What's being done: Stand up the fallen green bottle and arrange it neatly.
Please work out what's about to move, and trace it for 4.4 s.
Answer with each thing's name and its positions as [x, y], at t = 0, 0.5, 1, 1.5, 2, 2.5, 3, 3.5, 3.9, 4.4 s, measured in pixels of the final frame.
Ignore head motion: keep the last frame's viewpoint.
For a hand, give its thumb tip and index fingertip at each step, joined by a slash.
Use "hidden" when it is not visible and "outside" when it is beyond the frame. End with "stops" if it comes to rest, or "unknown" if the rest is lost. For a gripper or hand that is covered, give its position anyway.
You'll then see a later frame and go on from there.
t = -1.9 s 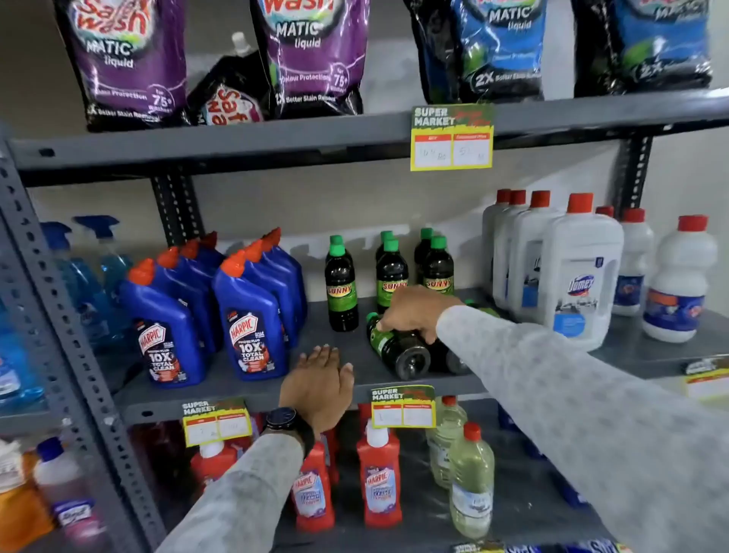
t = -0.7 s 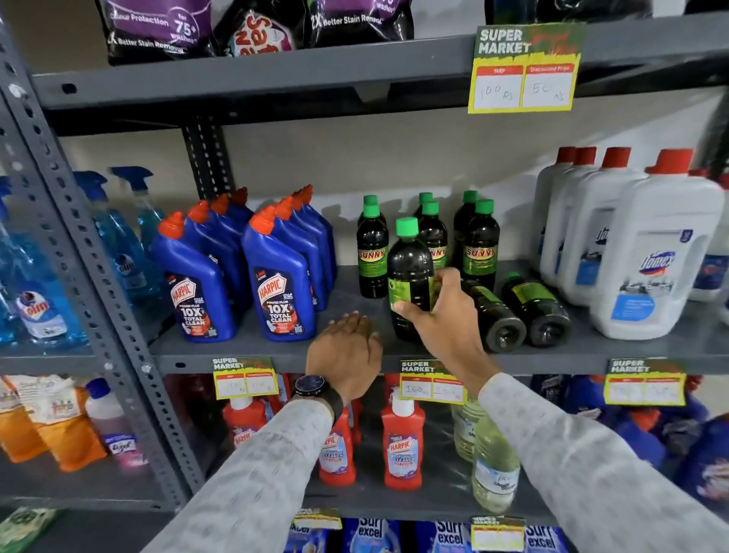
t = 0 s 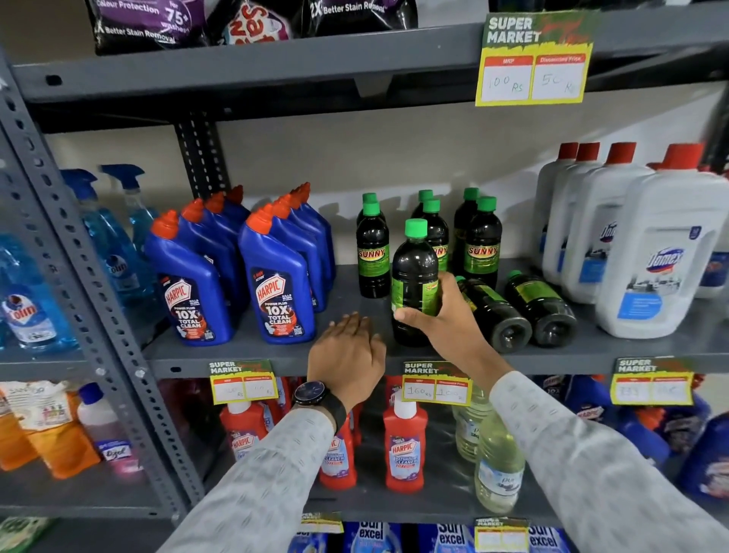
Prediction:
dark Sunny bottle with green cap: [496, 316] [496, 316] [496, 316] [496, 316] [496, 316] [496, 316] [493, 316] [487, 311] [488, 258] [474, 280]
right hand: [395, 313]/[420, 278] [393, 317]/[410, 283] [390, 322]/[413, 281] [396, 324]/[419, 280] [390, 329]/[417, 287] [393, 322]/[419, 278] [467, 307]/[492, 284] [458, 310]/[478, 290] [460, 277]/[504, 239] [450, 303]/[494, 256]

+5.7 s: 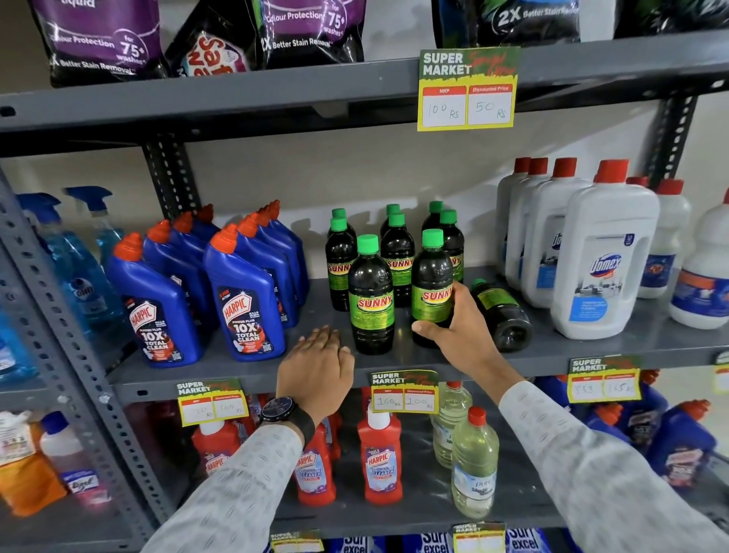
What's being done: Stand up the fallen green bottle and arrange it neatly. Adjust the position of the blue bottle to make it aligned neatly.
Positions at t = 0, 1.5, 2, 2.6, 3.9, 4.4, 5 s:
dark Sunny bottle with green cap: [501, 315] [499, 317] [501, 301] [492, 284] [485, 286] stops
left hand: [342, 348]/[333, 337] [341, 348]/[333, 335] [342, 347]/[334, 332] [343, 348]/[333, 335] [342, 349]/[332, 338] [342, 347]/[334, 333] [307, 341]/[299, 309]
right hand: [414, 326]/[434, 287] [476, 303]/[504, 299] [469, 289]/[495, 294] [467, 298]/[505, 282] [463, 316]/[495, 277] [462, 315]/[497, 281] [436, 294]/[460, 251]

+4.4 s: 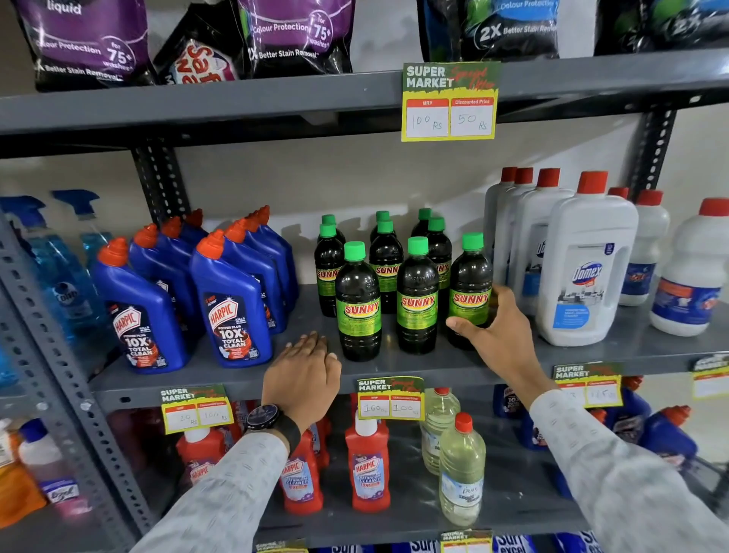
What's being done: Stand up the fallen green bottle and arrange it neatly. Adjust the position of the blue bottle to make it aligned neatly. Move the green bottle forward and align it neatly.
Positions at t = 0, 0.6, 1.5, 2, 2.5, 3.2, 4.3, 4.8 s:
dark Sunny bottle with green cap: [358, 303] [358, 303] [358, 303] [358, 303] [358, 303] [358, 303] [327, 303] [323, 303]
dark Sunny bottle with green cap: [417, 298] [417, 298] [417, 298] [417, 298] [417, 298] [417, 298] [398, 299] [391, 299]
blue Harpic bottle with red cap: [140, 314] [140, 314] [145, 308] [148, 305] [153, 306] [147, 315] stops
left hand: [329, 354]/[322, 340] [292, 348]/[285, 315] [182, 350]/[95, 313] [181, 353]/[92, 314] [181, 352]/[97, 313] [179, 360]/[149, 324] [348, 346]/[311, 304] [343, 346]/[305, 301]
right hand: [449, 322]/[483, 289] [422, 301]/[445, 259] [201, 355]/[262, 293] [205, 355]/[262, 296] [205, 352]/[260, 299] [280, 336]/[310, 289] [384, 341]/[420, 298] [377, 342]/[411, 297]

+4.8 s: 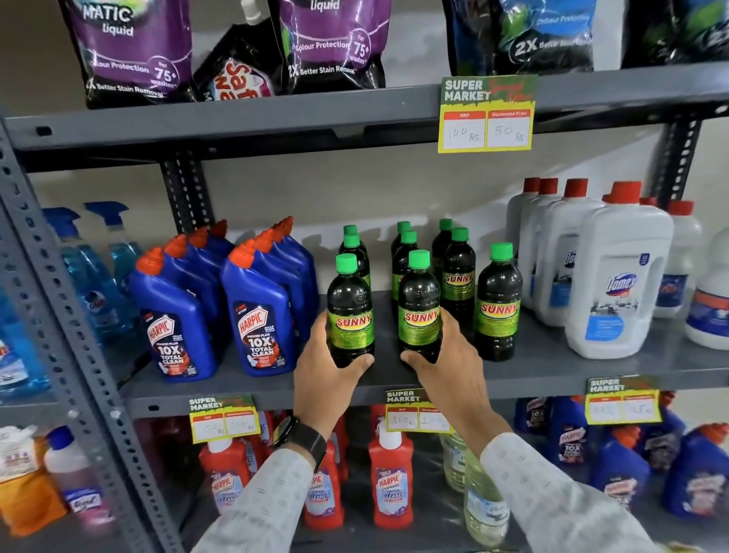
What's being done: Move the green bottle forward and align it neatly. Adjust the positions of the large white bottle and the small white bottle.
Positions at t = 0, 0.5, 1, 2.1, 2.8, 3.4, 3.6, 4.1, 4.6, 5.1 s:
large white Domex bottle: [618, 276] [618, 276] [618, 276] [618, 276] [618, 276] [618, 276] [610, 277] [592, 277] stops
left hand: [371, 356]/[333, 310] [373, 357]/[335, 309] [347, 348]/[317, 318] [438, 353]/[404, 304] [441, 354]/[406, 304] [556, 351]/[553, 326] [606, 340]/[570, 299] [597, 340]/[569, 296] [601, 340]/[569, 295] [562, 346]/[532, 334]
right hand: [405, 352]/[439, 307] [404, 354]/[439, 308] [437, 348]/[470, 307] [474, 345]/[499, 306] [477, 343]/[496, 305] [637, 325]/[667, 291] [640, 335]/[658, 291] [629, 335]/[638, 300] [630, 336]/[641, 299] outside

